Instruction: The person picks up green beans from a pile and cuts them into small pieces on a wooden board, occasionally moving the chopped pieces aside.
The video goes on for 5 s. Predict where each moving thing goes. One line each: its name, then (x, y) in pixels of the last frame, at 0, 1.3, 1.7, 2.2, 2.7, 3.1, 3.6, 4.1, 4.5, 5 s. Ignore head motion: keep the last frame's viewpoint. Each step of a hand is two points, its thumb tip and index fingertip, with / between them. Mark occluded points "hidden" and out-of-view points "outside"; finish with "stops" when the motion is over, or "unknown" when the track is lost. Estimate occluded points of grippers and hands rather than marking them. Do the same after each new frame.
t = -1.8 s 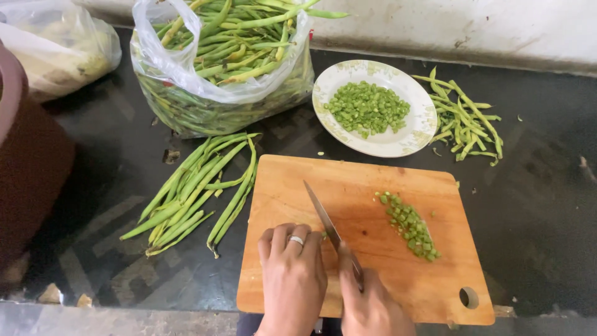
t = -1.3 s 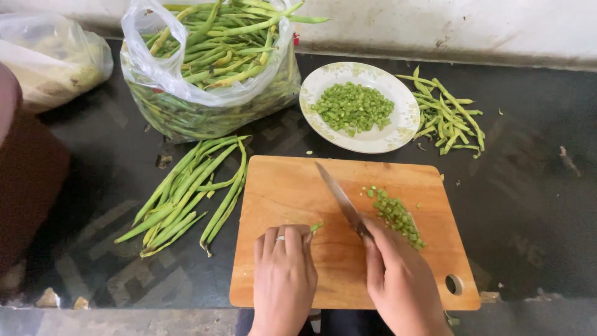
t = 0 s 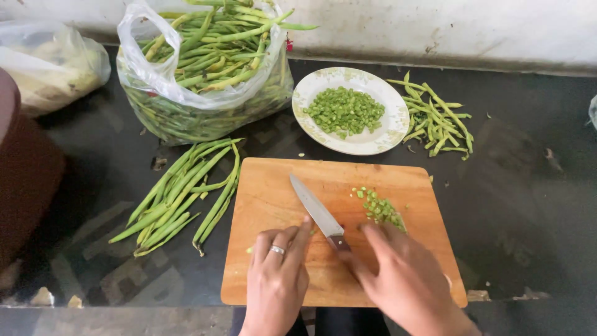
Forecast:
kitchen knife with brown handle: (329, 228) (374, 273) (343, 268) (340, 268) (319, 244) (350, 289) (320, 251) (315, 247) (355, 277) (341, 277)
green bean: (254, 250) (312, 245) (310, 237) (309, 240) (307, 240) (308, 240) (306, 240) (298, 254) stops
left hand: (298, 253)/(306, 222) (311, 253)/(310, 242) (309, 249)/(306, 237) (308, 248)/(306, 239) (308, 250)/(306, 242) (306, 249)/(306, 240) (306, 249)/(305, 244) (302, 249)/(301, 239) stops
right hand: (353, 256)/(366, 226) (386, 305)/(393, 275) (360, 301)/(358, 272) (355, 302)/(354, 272) (332, 274)/(327, 238) (364, 316)/(363, 295) (341, 289)/(327, 257) (344, 290)/(323, 250) (378, 306)/(368, 288) (362, 310)/(355, 288)

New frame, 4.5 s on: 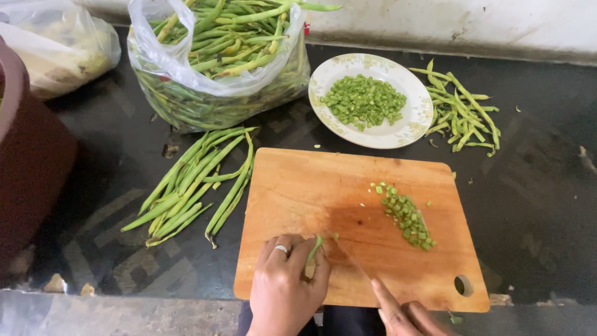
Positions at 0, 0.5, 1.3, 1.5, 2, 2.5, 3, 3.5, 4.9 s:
kitchen knife with brown handle: (367, 278) (354, 280) (322, 245) (346, 266) (344, 273) (318, 245) (364, 289) (350, 280) (321, 251)
green bean: (313, 251) (313, 253) (308, 261) (310, 258) (309, 259) (309, 261) (308, 260) (310, 260) (306, 271)
left hand: (317, 250)/(313, 241) (318, 251)/(314, 241) (315, 253)/(311, 250) (314, 252)/(311, 249) (315, 255)/(311, 248) (314, 260)/(311, 252) (316, 259)/(309, 249) (314, 257)/(312, 247) (316, 265)/(311, 256)
right hand: (389, 308)/(380, 291) (373, 312)/(367, 291) (345, 286)/(327, 248) (376, 300)/(362, 272) (369, 304)/(361, 278) (347, 288)/(325, 250) (391, 307)/(384, 290) (373, 316)/(369, 296) (344, 291)/(330, 257)

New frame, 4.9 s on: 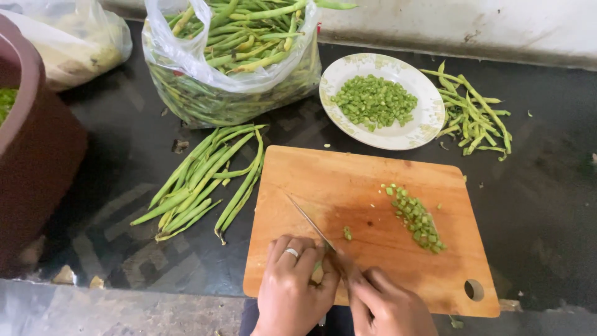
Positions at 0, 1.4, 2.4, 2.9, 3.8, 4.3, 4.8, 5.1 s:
kitchen knife with brown handle: (331, 246) (327, 241) (355, 272) (343, 262) (364, 269) (348, 267) (327, 248) (353, 265)
right hand: (354, 287)/(340, 253) (355, 286)/(336, 248) (374, 302)/(374, 281) (372, 298)/(363, 269) (384, 304)/(378, 277) (373, 298)/(366, 273) (354, 288)/(338, 255) (380, 315)/(368, 285)

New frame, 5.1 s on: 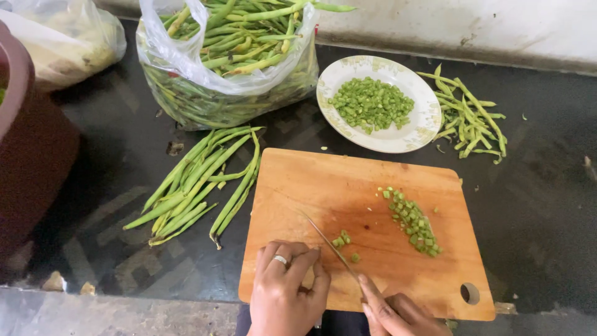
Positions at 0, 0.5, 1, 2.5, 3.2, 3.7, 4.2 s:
kitchen knife with brown handle: (349, 268) (341, 270) (322, 252) (346, 278) (316, 247) (345, 275) (337, 266)
right hand: (376, 319)/(364, 288) (365, 303)/(358, 277) (348, 293)/(332, 258) (367, 306)/(365, 289) (344, 287)/(323, 246) (364, 307)/(370, 288) (359, 306)/(347, 275)

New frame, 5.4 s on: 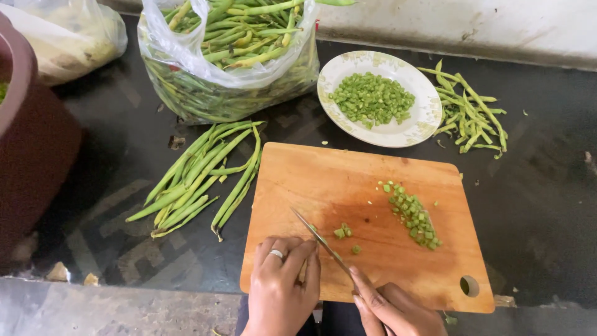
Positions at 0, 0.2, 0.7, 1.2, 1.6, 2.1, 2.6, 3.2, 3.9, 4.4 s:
kitchen knife with brown handle: (340, 262) (340, 261) (320, 237) (363, 270) (344, 267) (331, 252) (319, 241) (356, 280) (344, 277) (328, 258)
left hand: (312, 251)/(311, 243) (311, 250)/(311, 243) (313, 256)/(313, 245) (311, 251)/(309, 240) (311, 254)/(310, 252) (309, 256)/(309, 260) (309, 257)/(310, 260) (307, 249)/(304, 253) (309, 258)/(302, 255) (310, 260)/(302, 264)
right hand: (361, 296)/(355, 269) (364, 293)/(357, 270) (341, 276)/(329, 234) (386, 300)/(382, 279) (365, 304)/(357, 284) (357, 291)/(349, 261) (341, 279)/(335, 267) (392, 317)/(382, 307) (368, 309)/(361, 285) (350, 291)/(341, 260)

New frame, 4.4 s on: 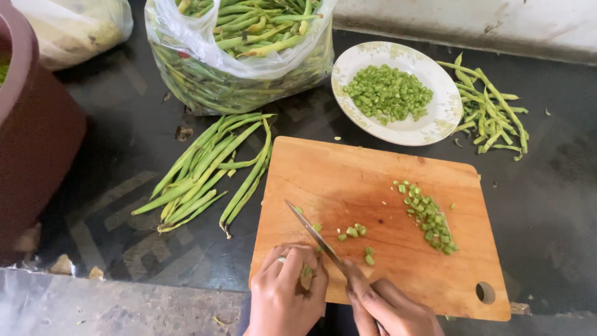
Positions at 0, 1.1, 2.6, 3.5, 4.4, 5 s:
kitchen knife with brown handle: (335, 259) (350, 273) (335, 260) (321, 242) (338, 270) (312, 245)
left hand: (317, 261)/(310, 265) (316, 255)/(311, 258) (315, 258)/(313, 265) (314, 257)/(308, 272) (311, 261)/(308, 262) (308, 261)/(299, 274)
right hand: (357, 294)/(349, 262) (375, 309)/(373, 284) (362, 304)/(352, 272) (348, 294)/(327, 250) (362, 308)/(358, 277) (341, 299)/(321, 255)

